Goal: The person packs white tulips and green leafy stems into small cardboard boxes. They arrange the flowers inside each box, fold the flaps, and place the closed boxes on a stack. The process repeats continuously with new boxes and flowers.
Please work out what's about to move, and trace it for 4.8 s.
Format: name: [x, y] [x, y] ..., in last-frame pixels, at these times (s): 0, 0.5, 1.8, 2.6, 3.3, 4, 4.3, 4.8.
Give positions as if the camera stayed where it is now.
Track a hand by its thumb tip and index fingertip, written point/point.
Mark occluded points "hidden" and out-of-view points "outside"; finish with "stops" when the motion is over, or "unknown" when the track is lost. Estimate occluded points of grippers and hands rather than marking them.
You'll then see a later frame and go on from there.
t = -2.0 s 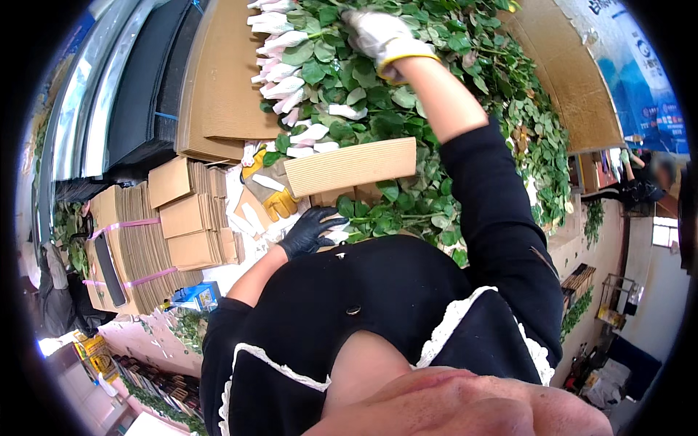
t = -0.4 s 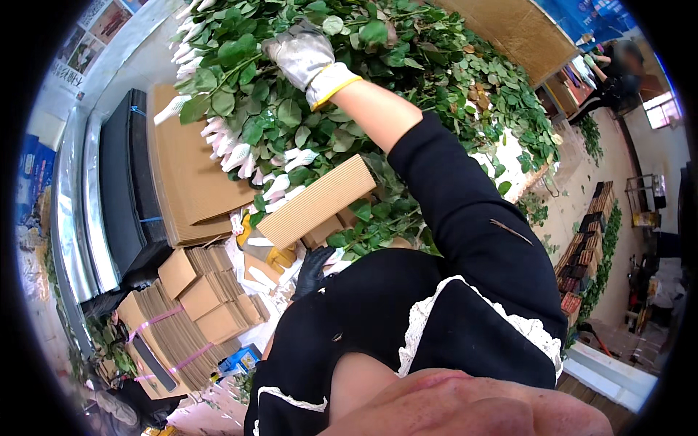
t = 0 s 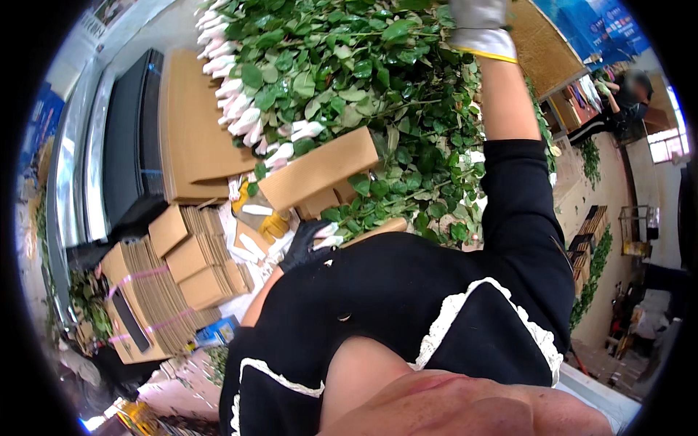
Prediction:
leafy rose with white-sleeved bud: [404, 9] [299, 65] [376, 210] hidden hidden hidden hidden hidden
left hand: [331, 250]/[327, 223] [325, 242]/[325, 220] [331, 237]/[333, 221] stops
right hand: outside [376, 50]/[363, 42] [415, 198]/[411, 180] outside [339, 45]/[332, 38] [381, 153]/[370, 144] [353, 33]/[347, 24] outside

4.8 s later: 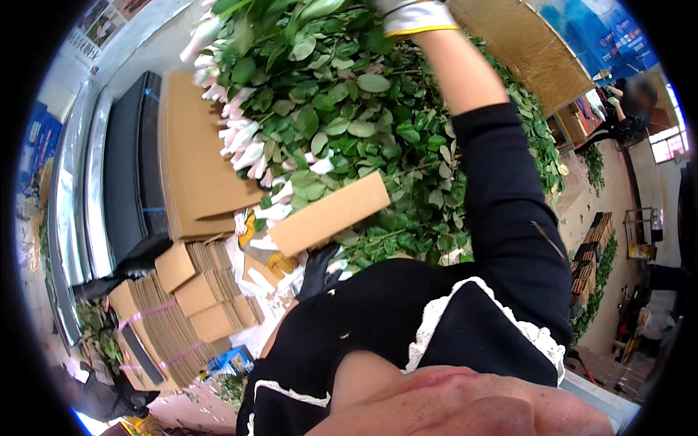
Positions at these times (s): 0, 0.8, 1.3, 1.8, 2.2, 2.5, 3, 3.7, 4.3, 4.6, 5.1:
leafy rose with white-sleeved bud: hidden hidden [320, 101] [342, 181] hidden hidden hidden hidden hidden hidden hidden
leafy rose with white-sleeved bud: hidden hidden hidden hidden hidden [286, 23] [313, 5] [381, 56] [456, 95] [358, 187] hidden
left hand: [341, 271]/[337, 248] [339, 268]/[336, 245] [340, 267]/[335, 243] [342, 266]/[338, 244] [339, 271]/[336, 250] [333, 270]/[329, 247] [340, 266]/[333, 243] [341, 263]/[334, 240] [339, 263]/[331, 238] [338, 264]/[333, 241] [330, 262]/[324, 237]
right hand: outside [352, 74]/[349, 70] [339, 82]/[334, 70] [398, 202]/[383, 179] [339, 53]/[339, 45] [302, 49]/[303, 41] [375, 1]/outside outside [431, 21]/outside [395, 185]/[379, 169] [402, 136]/[400, 128]

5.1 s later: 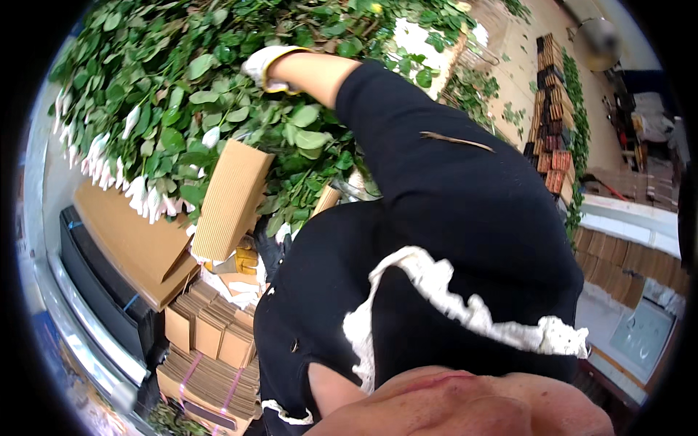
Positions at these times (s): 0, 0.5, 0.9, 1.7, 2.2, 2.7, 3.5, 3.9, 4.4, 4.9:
leafy rose with white-sleeved bud: hidden hidden [297, 175] [323, 177] hidden hidden hidden hidden hidden hidden
leafy rose with white-sleeved bud: hidden hidden hidden hidden hidden hidden hidden hidden [215, 57] [165, 38]
left hand: [287, 229]/[267, 212] [293, 232]/[273, 215] [285, 225]/[273, 212] [309, 229]/[291, 217] [306, 234]/[286, 219] [305, 238]/[288, 219] [319, 240]/[301, 220] [309, 239]/[291, 220] [308, 238]/[288, 221] [306, 232]/[289, 215]
right hand: [263, 81]/[259, 75] outside [317, 147]/[313, 146] [334, 147]/[337, 145] [300, 228]/[294, 217] [360, 153]/[343, 150] [123, 40]/[123, 37] [161, 95]/[162, 94] [241, 29]/[233, 27] outside

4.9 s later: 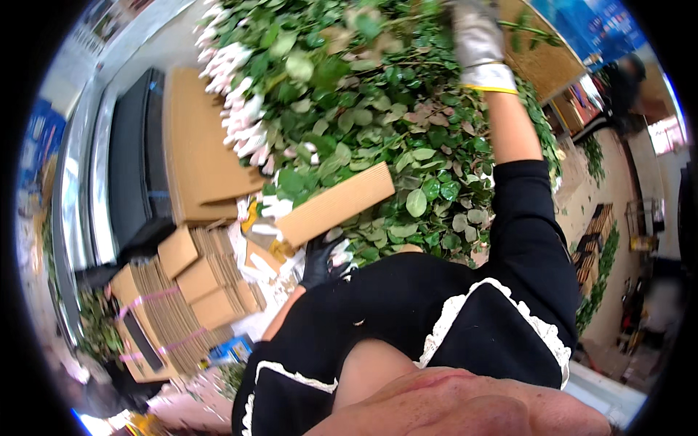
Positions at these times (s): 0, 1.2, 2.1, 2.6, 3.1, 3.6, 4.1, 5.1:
leafy rose with white-sleeved bud: [371, 31] [327, 177] [327, 177] [327, 177] [327, 177] [327, 177] hidden hidden
leafy rose with white-sleeved bud: hidden hidden [312, 41] outside [341, 109] hidden hidden hidden
leafy rose with white-sleeved bud: hidden hidden hidden hidden hidden [330, 26] [384, 227] hidden
left hand: [345, 259]/[340, 237] [343, 268]/[339, 243] [348, 261]/[343, 236] [349, 261]/[343, 236] [352, 260]/[350, 235] [349, 263]/[343, 239] [342, 257]/[333, 233] [332, 240]/[324, 232]
right hand: [463, 18]/[460, 11] [352, 82]/[346, 75] [346, 35]/[346, 28] outside [384, 67]/[384, 64] [352, 7]/outside [446, 200]/[445, 173] [379, 248]/[355, 244]

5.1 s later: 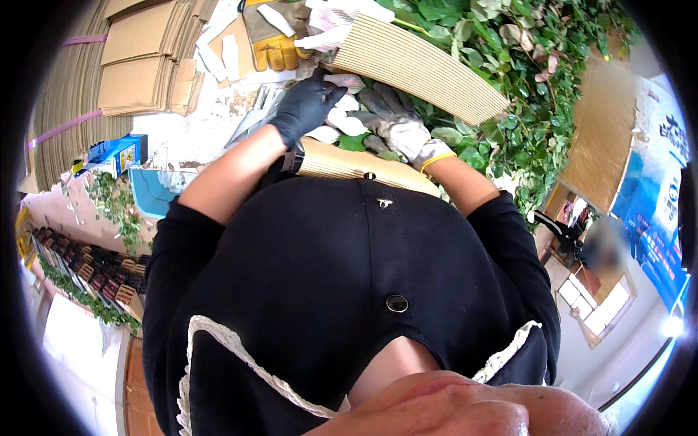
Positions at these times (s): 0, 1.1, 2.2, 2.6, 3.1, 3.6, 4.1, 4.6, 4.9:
left hand: [333, 89]/[328, 74] [310, 131]/[334, 117] [323, 137]/[341, 118] [328, 121]/[334, 101] [333, 111]/[343, 85] [330, 121]/[345, 96] [332, 104]/[342, 83] [329, 126]/[339, 99] [328, 127]/[342, 100]
right hand: [368, 138]/[349, 113] [364, 130]/[346, 101] [383, 136]/[376, 124] [377, 130]/[373, 119] [383, 109]/[376, 94] [368, 103]/[356, 84] [392, 121]/[381, 102] [333, 118]/[350, 117] [340, 118]/[351, 114]

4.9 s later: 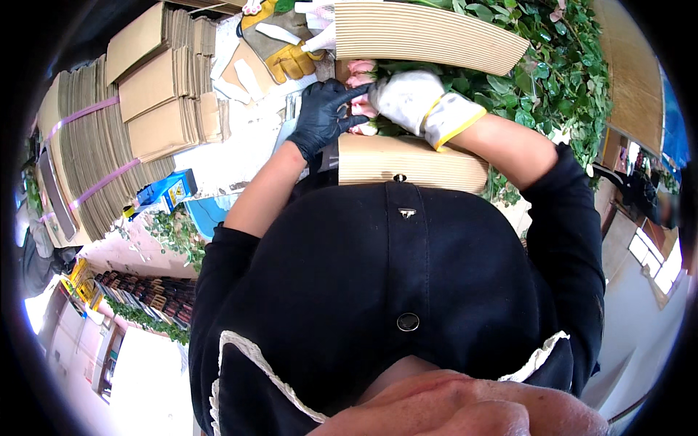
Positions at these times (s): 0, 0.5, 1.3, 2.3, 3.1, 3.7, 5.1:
large corrugated cardboard sheet: hidden hidden hidden outside [448, 14] outside [390, 41]
left hand: [364, 119]/[370, 90] [361, 118]/[369, 90] [364, 113]/[374, 92] [373, 114]/[370, 82] [357, 83]/[346, 93] [380, 122]/[391, 76] [325, 111]/[329, 97]
right hand: [373, 108]/[384, 102] [393, 112]/[393, 106] outside outside [393, 104]/[377, 85] [221, 68]/[164, 75] [390, 100]/[404, 100]

